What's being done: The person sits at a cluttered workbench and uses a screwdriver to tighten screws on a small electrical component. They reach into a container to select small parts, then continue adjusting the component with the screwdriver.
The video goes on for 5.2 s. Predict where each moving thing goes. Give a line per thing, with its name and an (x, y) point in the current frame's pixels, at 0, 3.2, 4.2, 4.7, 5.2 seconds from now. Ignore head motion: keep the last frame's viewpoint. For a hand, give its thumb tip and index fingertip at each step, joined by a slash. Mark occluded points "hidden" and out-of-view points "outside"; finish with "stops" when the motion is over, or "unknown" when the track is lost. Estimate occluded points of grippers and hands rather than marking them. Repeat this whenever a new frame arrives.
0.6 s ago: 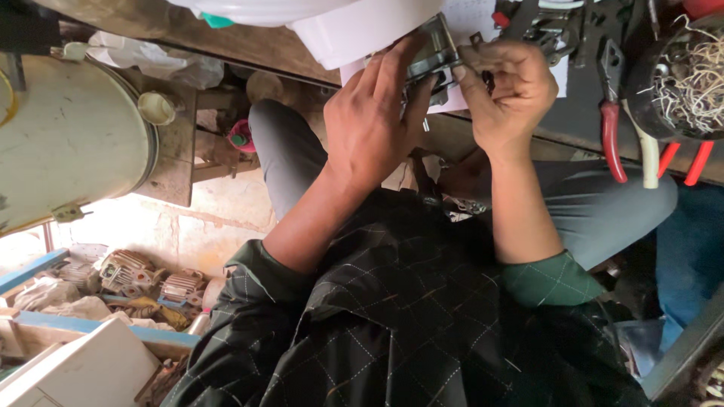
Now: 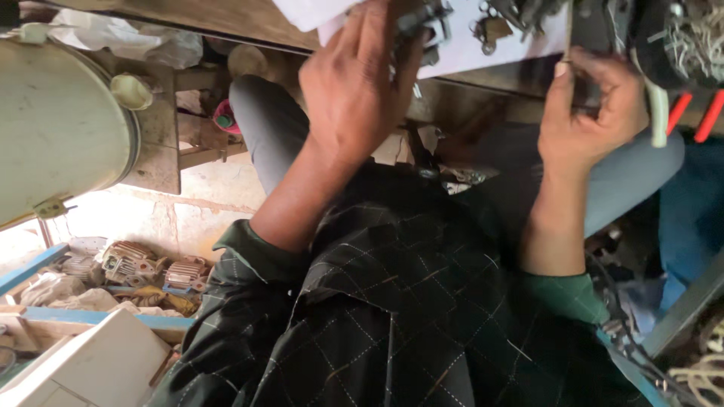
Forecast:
small metal electric motor: (416, 28) (382, 36) (415, 15) hidden hidden
left hand: (419, 35)/outside (373, 23)/(367, 22) (405, 19)/(398, 5) unknown

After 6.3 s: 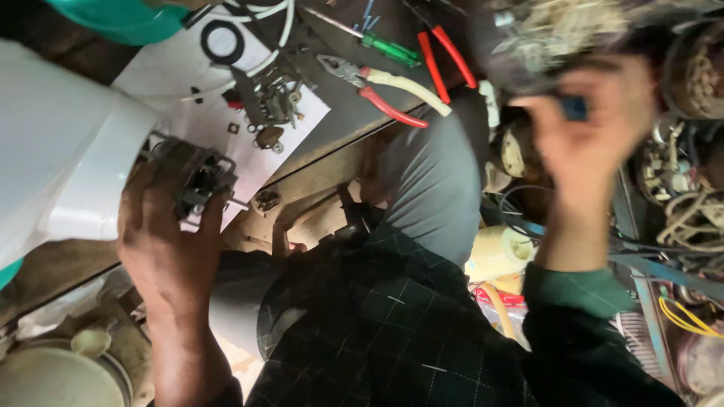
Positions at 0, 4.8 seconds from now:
left hand: (219, 195)/(179, 183) (247, 194)/(204, 189)

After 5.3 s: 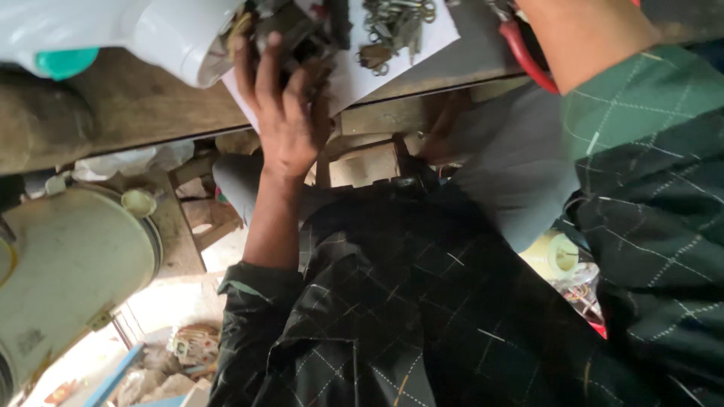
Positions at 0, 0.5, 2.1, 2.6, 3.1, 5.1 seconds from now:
small metal electric motor: (292, 40) (289, 49) (276, 59) stops
long thin metal bolt: hidden outside (428, 94) (424, 87) (441, 69) (556, 60)
left hand: (316, 84)/(305, 62) (322, 145)/(307, 80) (411, 93)/(408, 92) (407, 89)/(405, 88) (417, 74)/(423, 64) unknown

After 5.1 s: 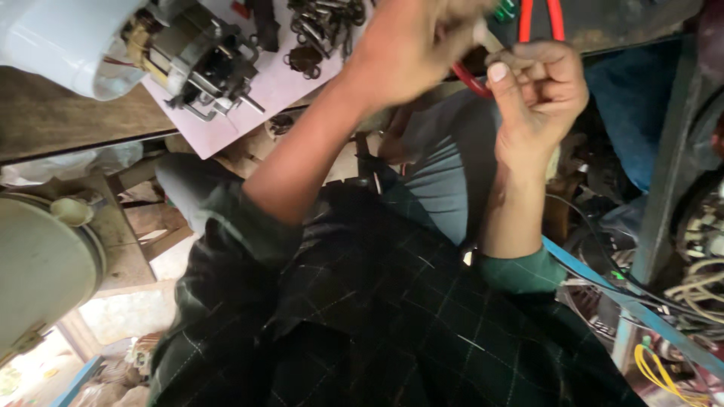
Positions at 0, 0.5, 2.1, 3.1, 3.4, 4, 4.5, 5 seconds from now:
small metal electric motor: (198, 59) (198, 59) (221, 67) (216, 44) (219, 39) (203, 44) (216, 30) (216, 30)
long thin metal bolt: (511, 64) (309, 157) hidden hidden hidden (233, 46) (218, 103) hidden
right hand: (492, 70)/(520, 56) (328, 146)/(334, 125) unknown

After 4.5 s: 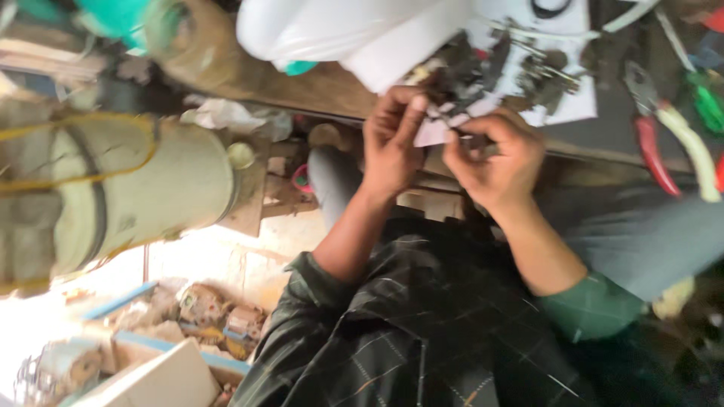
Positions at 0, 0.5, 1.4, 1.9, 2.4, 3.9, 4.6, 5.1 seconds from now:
small metal electric motor: (458, 74) (458, 74) (441, 80) (459, 78) (453, 88) (436, 89) (442, 80) (446, 79)
long thin metal bolt: (443, 120) hidden hidden hidden (483, 94) hidden hidden hidden
left hand: (424, 103)/(429, 107) (447, 74)/(454, 74) (416, 145)/(414, 93) (457, 125)/(452, 68) (470, 116)/(431, 51) (448, 116)/(427, 59) (452, 114)/(423, 51) (459, 113)/(425, 52)
right hand: (452, 136)/(467, 131) (496, 112)/(497, 111) (435, 155)/(429, 137) (492, 140)/(499, 132) (488, 114)/(493, 109) (467, 90)/(483, 79) (479, 77)/(490, 78) (475, 81)/(489, 81)

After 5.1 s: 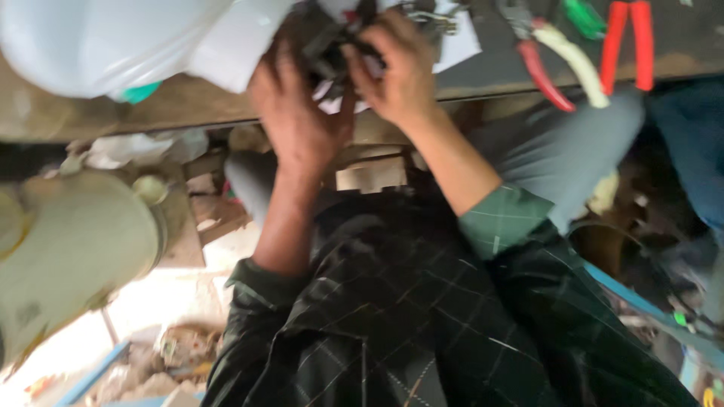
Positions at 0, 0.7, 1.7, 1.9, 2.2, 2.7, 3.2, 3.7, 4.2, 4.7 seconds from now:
small metal electric motor: (322, 47) (320, 50) (327, 56) (329, 59) (321, 66) (324, 61) (334, 66) (340, 71) stops
green-handled screwdriver: (577, 11) (577, 11) (606, 30) (611, 33) (595, 46) (500, 74) (413, 100) (401, 104) (395, 107) (392, 107)
left hand: (347, 80)/(284, 24) (351, 69)/(288, 31) (353, 59)/(281, 29) (353, 58)/(280, 30) (353, 60)/(281, 36) (353, 62)/(281, 32) (376, 68)/(289, 42) (378, 60)/(306, 38) stops
right hand: (349, 43)/(362, 39) outside unknown

